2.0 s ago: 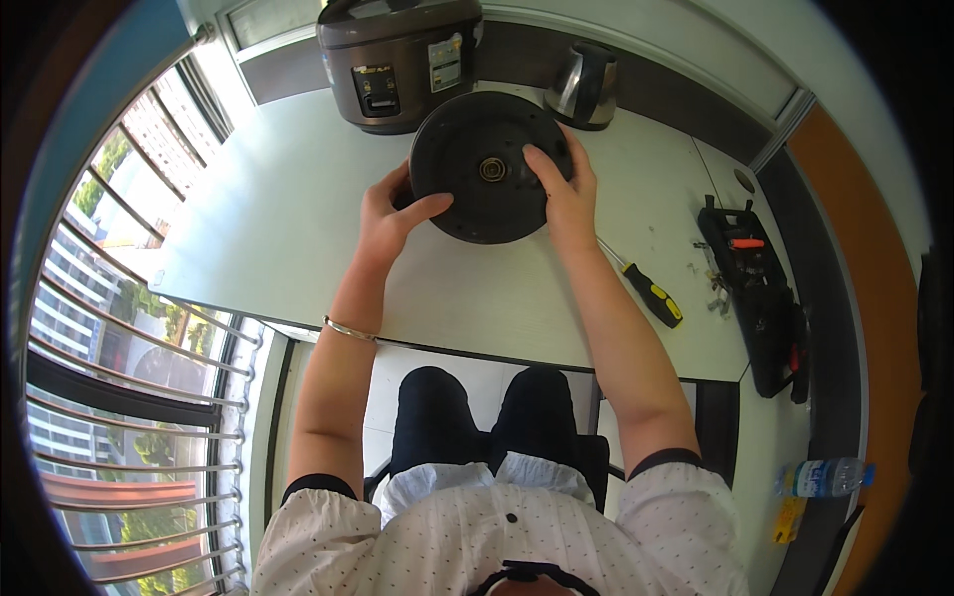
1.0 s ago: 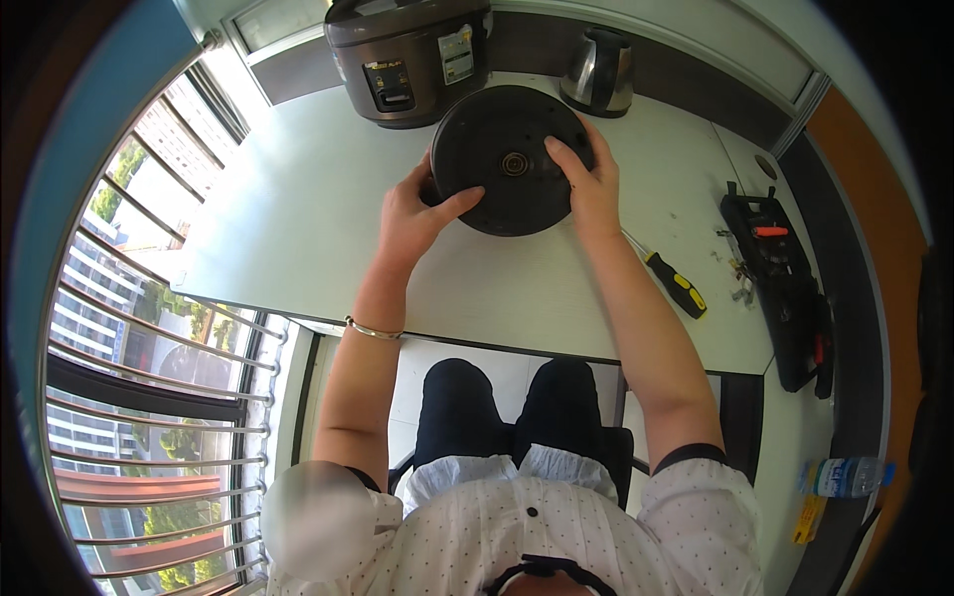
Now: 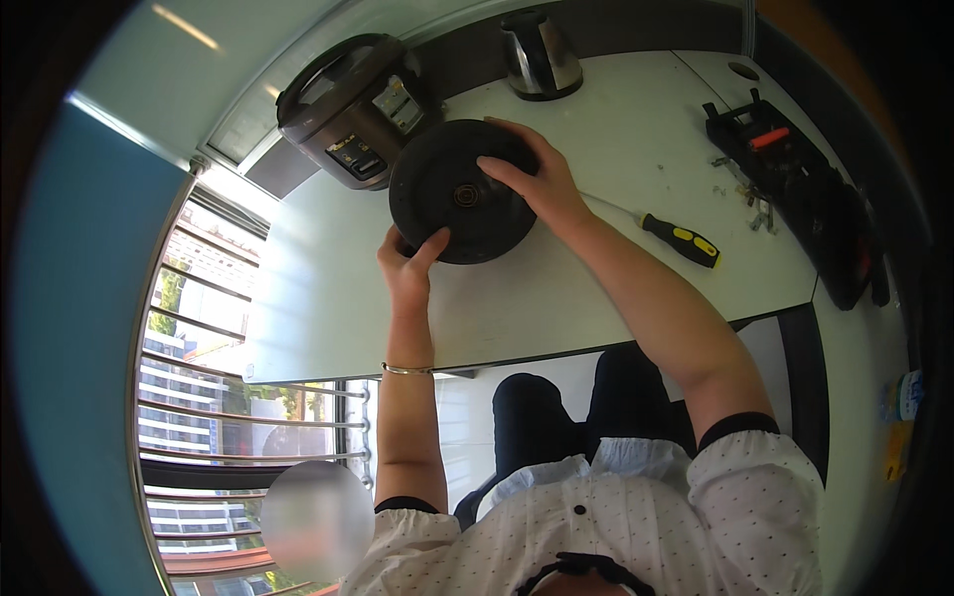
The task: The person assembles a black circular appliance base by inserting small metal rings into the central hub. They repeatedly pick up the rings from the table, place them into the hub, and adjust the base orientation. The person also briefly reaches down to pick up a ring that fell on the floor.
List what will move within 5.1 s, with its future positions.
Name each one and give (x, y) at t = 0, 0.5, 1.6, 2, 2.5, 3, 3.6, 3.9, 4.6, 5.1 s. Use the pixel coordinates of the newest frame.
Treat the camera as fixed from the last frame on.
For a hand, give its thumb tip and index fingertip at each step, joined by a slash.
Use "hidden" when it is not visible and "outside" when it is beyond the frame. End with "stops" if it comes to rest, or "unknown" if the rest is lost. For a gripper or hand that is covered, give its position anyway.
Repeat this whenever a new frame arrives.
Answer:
left hand: (444, 231)/(428, 218) (442, 233)/(427, 219) (457, 229)/(427, 199) (458, 228)/(424, 196) (448, 226)/(424, 197) (426, 223)/(421, 210) (426, 222)/(424, 212) (434, 223)/(422, 199) (426, 224)/(419, 217) (426, 224)/(420, 218)
right hand: (483, 163)/(492, 128) (482, 163)/(491, 128) (494, 151)/(501, 124) (497, 151)/(505, 125) (499, 152)/(503, 120) (481, 183)/(495, 119) (487, 184)/(500, 121) (490, 183)/(504, 122) (550, 147)/(554, 119) (722, 172)/(720, 165)

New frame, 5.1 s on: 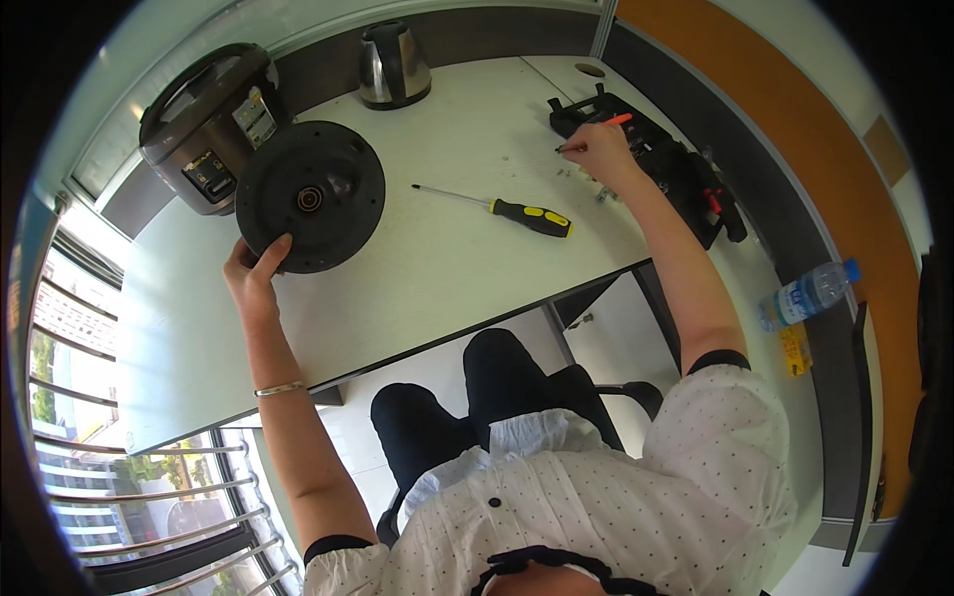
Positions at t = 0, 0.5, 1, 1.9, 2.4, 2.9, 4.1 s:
upturned kettle with black circular base: (310, 197) (316, 196) (324, 190) (333, 189) (334, 186) hidden (336, 186)
small metal screw: (505, 158) hidden hidden (304, 178) stops
left hand: (284, 235)/(276, 231) (291, 236)/(279, 227) (299, 232)/(282, 212) (310, 232)/(275, 207) (311, 232)/(275, 207) unknown
right hand: (567, 156)/(564, 150) (519, 157)/(518, 157) (520, 148)/(520, 146) (338, 161)/(335, 155) stops

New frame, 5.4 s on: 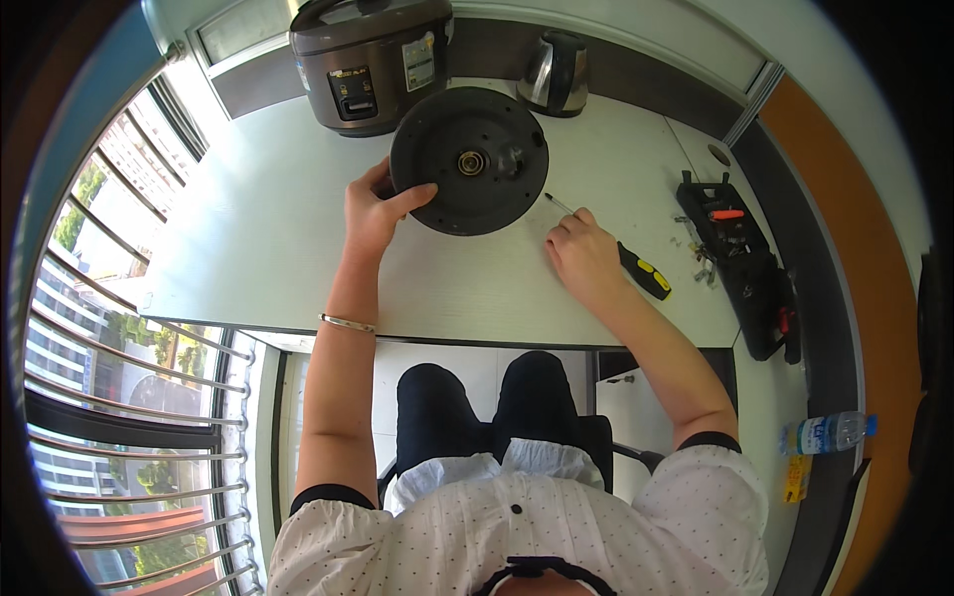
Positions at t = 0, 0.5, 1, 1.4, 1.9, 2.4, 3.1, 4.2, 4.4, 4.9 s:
left hand: (432, 189)/(418, 159) (432, 188)/(417, 160) (417, 180)/(410, 161) (416, 178)/(411, 169) (422, 195)/(418, 164) (421, 194)/(413, 154) (421, 196)/(414, 159) (430, 205)/(423, 168) stops
right hand: (555, 247)/(558, 245) (556, 226)/(562, 203) (511, 130)/(516, 103) (514, 133)/(522, 109) (521, 142)/(527, 114) (527, 142)/(530, 117) (522, 140)/(537, 114) (516, 142)/(537, 109) stops

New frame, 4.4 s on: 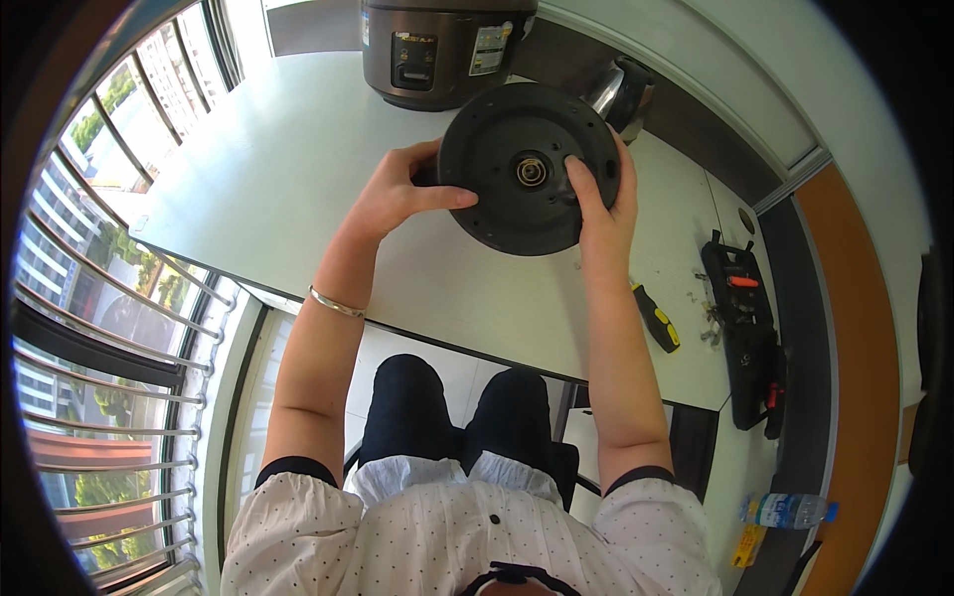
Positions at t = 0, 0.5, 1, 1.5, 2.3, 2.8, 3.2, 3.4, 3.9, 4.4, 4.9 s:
upturned kettle with black circular base: (529, 168) (530, 171) (528, 170) (526, 170) (533, 169) (536, 170) (542, 169) (543, 168) (546, 166) (540, 164) (549, 159)
left hand: (471, 201)/(470, 159) (471, 202)/(472, 159) (471, 201)/(470, 160) (470, 200)/(470, 159) (479, 194)/(475, 156) (483, 191)/(477, 153) (485, 192)/(479, 154) (487, 191)/(480, 147) (491, 190)/(474, 142) (484, 183)/(479, 145) (499, 166)/(489, 148)
right hand: (575, 160)/(603, 129) (574, 160)/(602, 130) (575, 161)/(601, 130) (574, 161)/(601, 130) (582, 157)/(606, 128) (593, 153)/(609, 127) (601, 153)/(610, 124) (603, 152)/(612, 122) (606, 150)/(620, 123) (598, 149)/(609, 120) (607, 149)/(616, 123)

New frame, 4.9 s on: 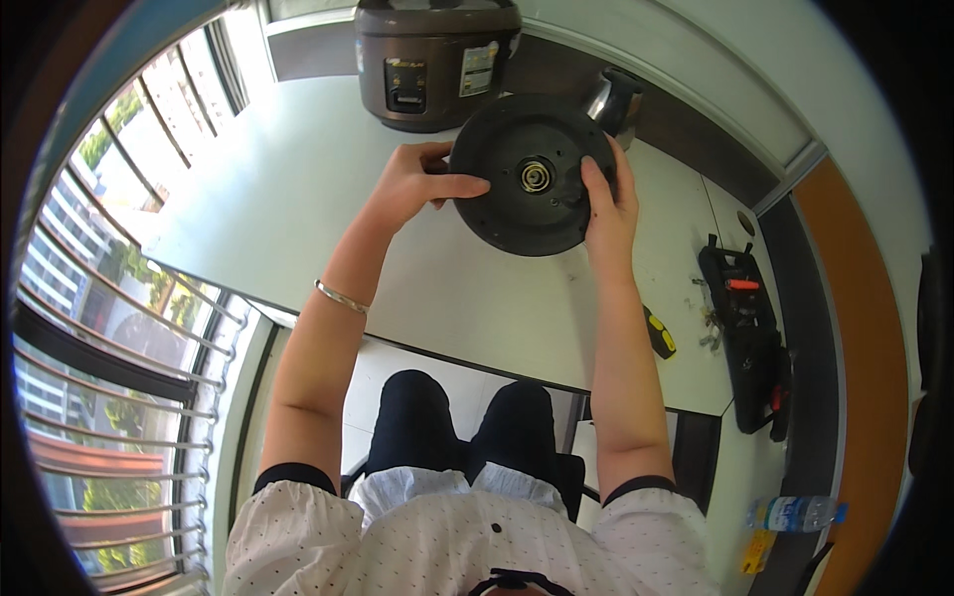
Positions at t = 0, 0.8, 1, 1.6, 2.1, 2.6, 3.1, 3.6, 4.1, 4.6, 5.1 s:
left hand: (483, 184)/(476, 167) (480, 190)/(472, 170) (481, 197)/(473, 170) (483, 197)/(475, 170) (482, 190)/(470, 171) (478, 196)/(470, 169) (479, 208)/(478, 170) (477, 209)/(477, 168) (481, 200)/(476, 165) (492, 198)/(482, 165) (495, 202)/(486, 165)
right hand: (587, 160)/(597, 134) (588, 166)/(595, 140) (588, 168)/(596, 142) (592, 164)/(600, 140) (596, 169)/(605, 152) (596, 177)/(605, 158) (597, 177)/(609, 159) (594, 183)/(608, 167) (594, 182)/(607, 164) (598, 169)/(609, 150) (603, 169)/(614, 148)

